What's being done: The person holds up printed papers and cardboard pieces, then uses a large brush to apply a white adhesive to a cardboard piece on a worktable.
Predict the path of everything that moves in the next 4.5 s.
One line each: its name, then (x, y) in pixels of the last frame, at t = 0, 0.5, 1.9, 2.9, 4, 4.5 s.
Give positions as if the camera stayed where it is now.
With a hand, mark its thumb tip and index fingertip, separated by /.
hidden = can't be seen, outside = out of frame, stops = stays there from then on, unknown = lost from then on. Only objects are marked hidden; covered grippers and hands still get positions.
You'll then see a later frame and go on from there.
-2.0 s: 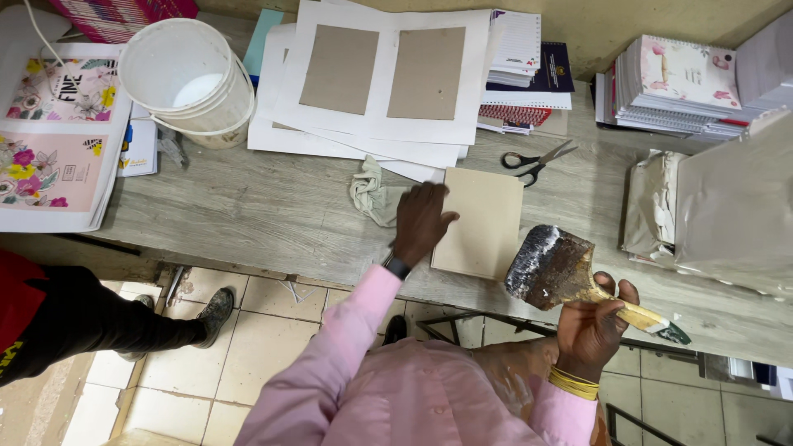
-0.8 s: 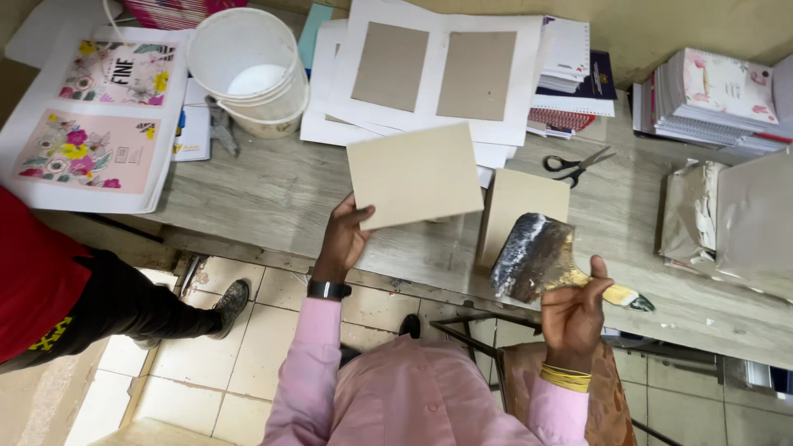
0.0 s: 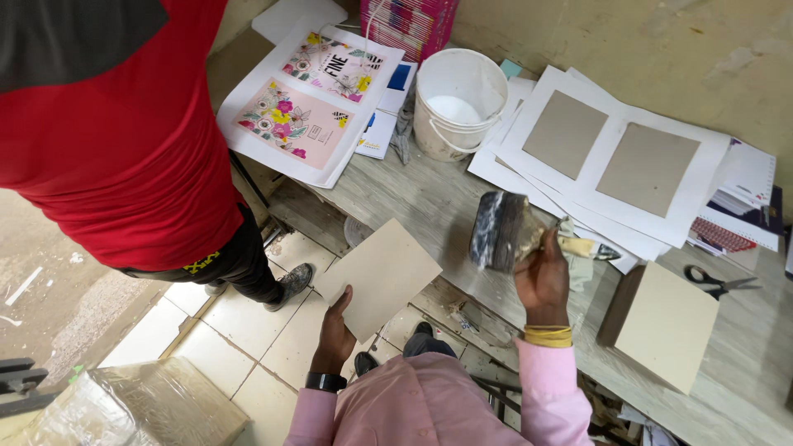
wide paintbrush with wooden handle: (525, 237) (493, 106) (508, 117) (376, 302) (374, 356) (386, 325)
beige rectangular cardboard piece: (378, 279) (364, 279) (394, 295) (333, 295) (321, 280) (336, 269)
left hand: (352, 294)/(357, 286) (341, 296)/(346, 286) (383, 306)/(376, 310) (308, 329)/(323, 306) (282, 327)/(305, 302) (296, 317)/(312, 297)
right hand: (555, 226)/(539, 238) (497, 113)/(487, 102) (530, 121)/(525, 106) (374, 305)/(381, 300) (367, 388)/(368, 388) (388, 356)/(389, 361)

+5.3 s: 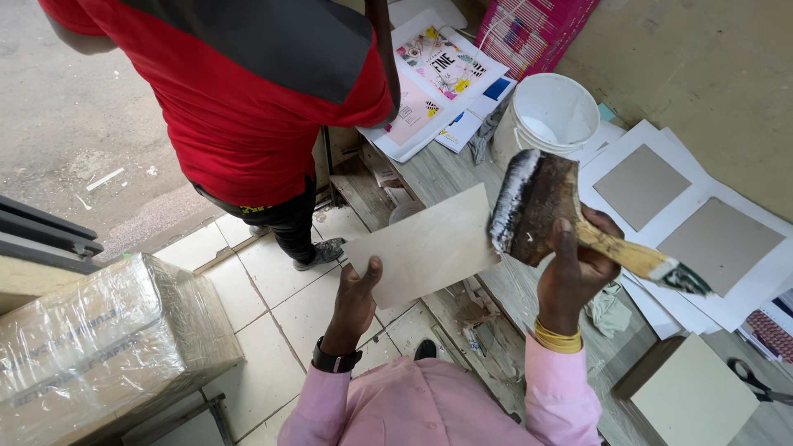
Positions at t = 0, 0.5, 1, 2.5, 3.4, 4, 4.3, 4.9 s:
wide paintbrush with wooden handle: (567, 223) (531, 240) (487, 256) (466, 270) (516, 202) (508, 227) (545, 225) (530, 265)
beige rectangular cardboard piece: (424, 247) (419, 269) (410, 265) (410, 227) (414, 251) (411, 248) (414, 242) (388, 200)
left hand: (378, 257)/(386, 262) (386, 274)/(394, 275) (376, 271)/(381, 277) (364, 248)/(374, 241) (383, 259)/(386, 262) (386, 249)/(392, 253) (364, 253)/(371, 251) (340, 246)/(340, 227)
right hand: (557, 227)/(582, 226) (532, 238)/(550, 233) (495, 255)/(507, 245) (462, 275)/(473, 266) (512, 201)/(526, 197) (516, 224)/(527, 219) (529, 232)/(543, 234) (534, 276)/(564, 272)

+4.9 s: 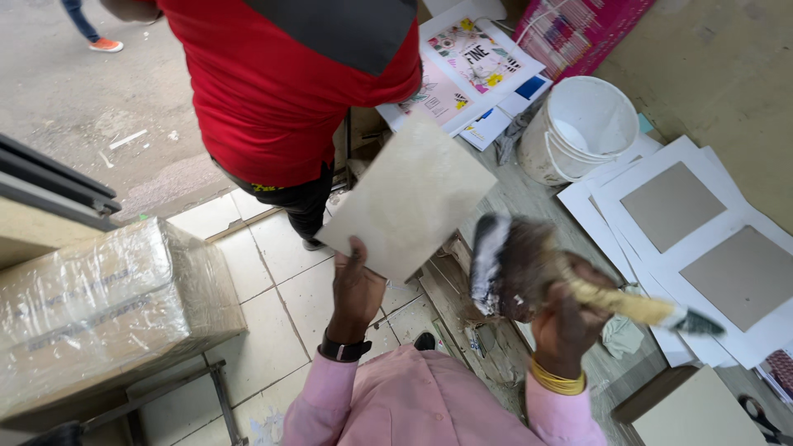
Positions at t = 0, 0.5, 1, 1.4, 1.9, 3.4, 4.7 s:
wide paintbrush with wooden handle: (548, 279) (563, 233) (455, 305) (549, 243) (556, 228) (491, 273) (474, 250)
beige rectangular cardboard piece: (408, 196) (421, 215) (398, 205) (407, 227) (414, 243) (404, 246) (392, 197)
left hand: (354, 237)/(355, 218) (373, 254)/(376, 239) (343, 255)/(349, 237) (355, 245)/(371, 233) (348, 248)/(360, 237) (344, 252)/(356, 244) (368, 259)/(368, 250)
right hand: (551, 291)/(583, 290) (548, 235)/(580, 244) (441, 323)/(448, 328) (559, 259)/(581, 247) (550, 236)/(572, 242) (491, 279)/(503, 273) (491, 265)/(490, 262)

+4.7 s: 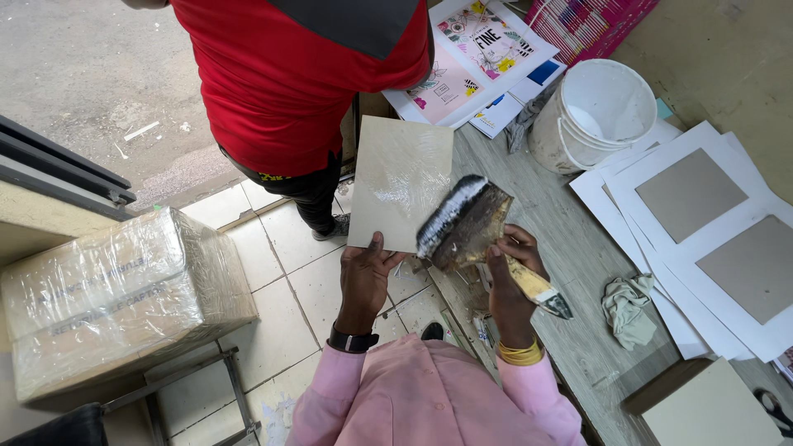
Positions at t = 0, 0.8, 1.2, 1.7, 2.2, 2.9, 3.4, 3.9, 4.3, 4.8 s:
wide paintbrush with wooden handle: (483, 239) (555, 227) (487, 269) (520, 245) (570, 258) (516, 225) (535, 244) (542, 231) (475, 299) (543, 285)
beige rectangular cardboard piece: (401, 186) (430, 191) (416, 186) (460, 183) (421, 194) (447, 184) (442, 173) (438, 177) (427, 175) (481, 223)
left hand: (377, 248)/(378, 239) (397, 249)/(395, 250) (389, 246)/(387, 245) (421, 252)/(418, 243) (367, 224)/(377, 219) (427, 241)/(435, 237) (417, 240)/(425, 241) (411, 235)/(416, 237) (391, 227)/(396, 220) (422, 307)/(469, 245)
right hand: (501, 254)/(500, 251) (552, 249)/(566, 259) (479, 311)/(479, 318) (500, 294)/(500, 290) (629, 268)/(612, 250) (524, 241)/(541, 222) (550, 264)/(565, 246) (519, 239)/(549, 224) (466, 319)/(464, 307) (545, 301)/(548, 283)

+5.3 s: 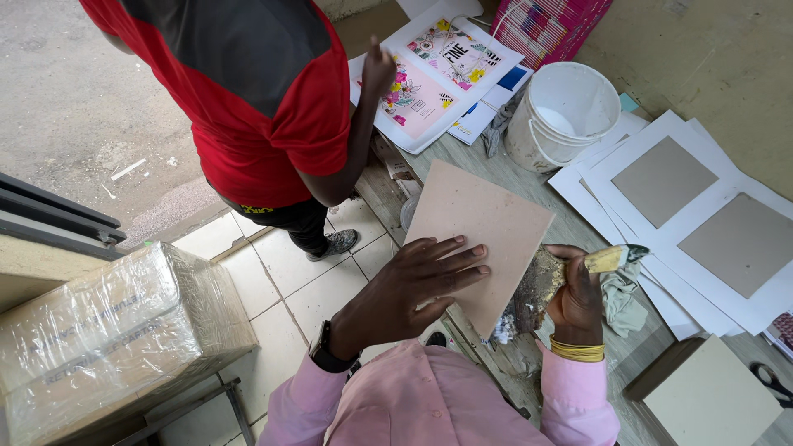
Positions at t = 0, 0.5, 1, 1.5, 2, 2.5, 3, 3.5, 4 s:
wide paintbrush with wooden handle: (550, 275) (520, 252) (553, 218) (484, 274) (499, 253) (510, 226) (485, 237) (505, 239) (523, 228)
beige rectangular cardboard piece: (477, 242) (453, 205) (454, 243) (438, 239) (404, 218) (440, 258) (433, 249) (430, 251) (416, 248)
left hand: (455, 304)/(490, 279) (421, 248)/(425, 256) (421, 254)/(423, 269) (399, 254)/(406, 239) (376, 246)/(381, 233) (406, 263)/(419, 252) (399, 257)/(412, 242) (392, 263)/(403, 249) (388, 262)/(398, 252)
right hand: (582, 262)/(556, 254) (552, 246)/(533, 216) (549, 211)/(564, 204) (493, 318)/(480, 282) (517, 249)/(510, 240) (522, 219)/(522, 223) (500, 232)/(506, 234) (521, 232)/(531, 241) (525, 231)/(543, 235)

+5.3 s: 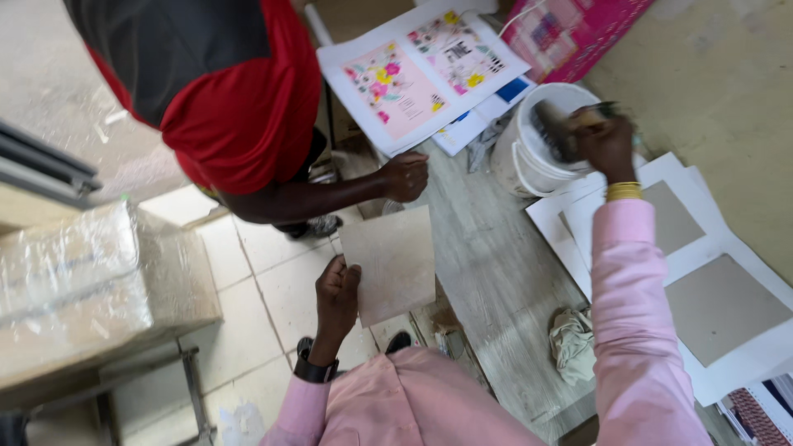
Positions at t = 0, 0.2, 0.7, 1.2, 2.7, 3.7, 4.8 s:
wide paintbrush with wooden handle: (570, 126) (556, 139) (569, 145) (578, 118) (434, 272) (511, 256) (484, 243)
beige rectangular cardboard piece: (389, 265) (396, 267) (381, 270) (377, 274) (363, 245) (363, 256) (353, 272)
left hand: (355, 273)/(366, 269) (362, 273)/(372, 268) (349, 278)/(358, 277) (345, 283)/(355, 275) (328, 255)/(340, 238) (318, 270)/(328, 252) (309, 281)/(319, 260)
right hand: (574, 123)/(563, 115) (547, 144)/(549, 145) (579, 155)/(585, 144) (588, 126)/(598, 116) (438, 278)/(467, 263) (507, 253)/(535, 254) (470, 250)/(496, 247)

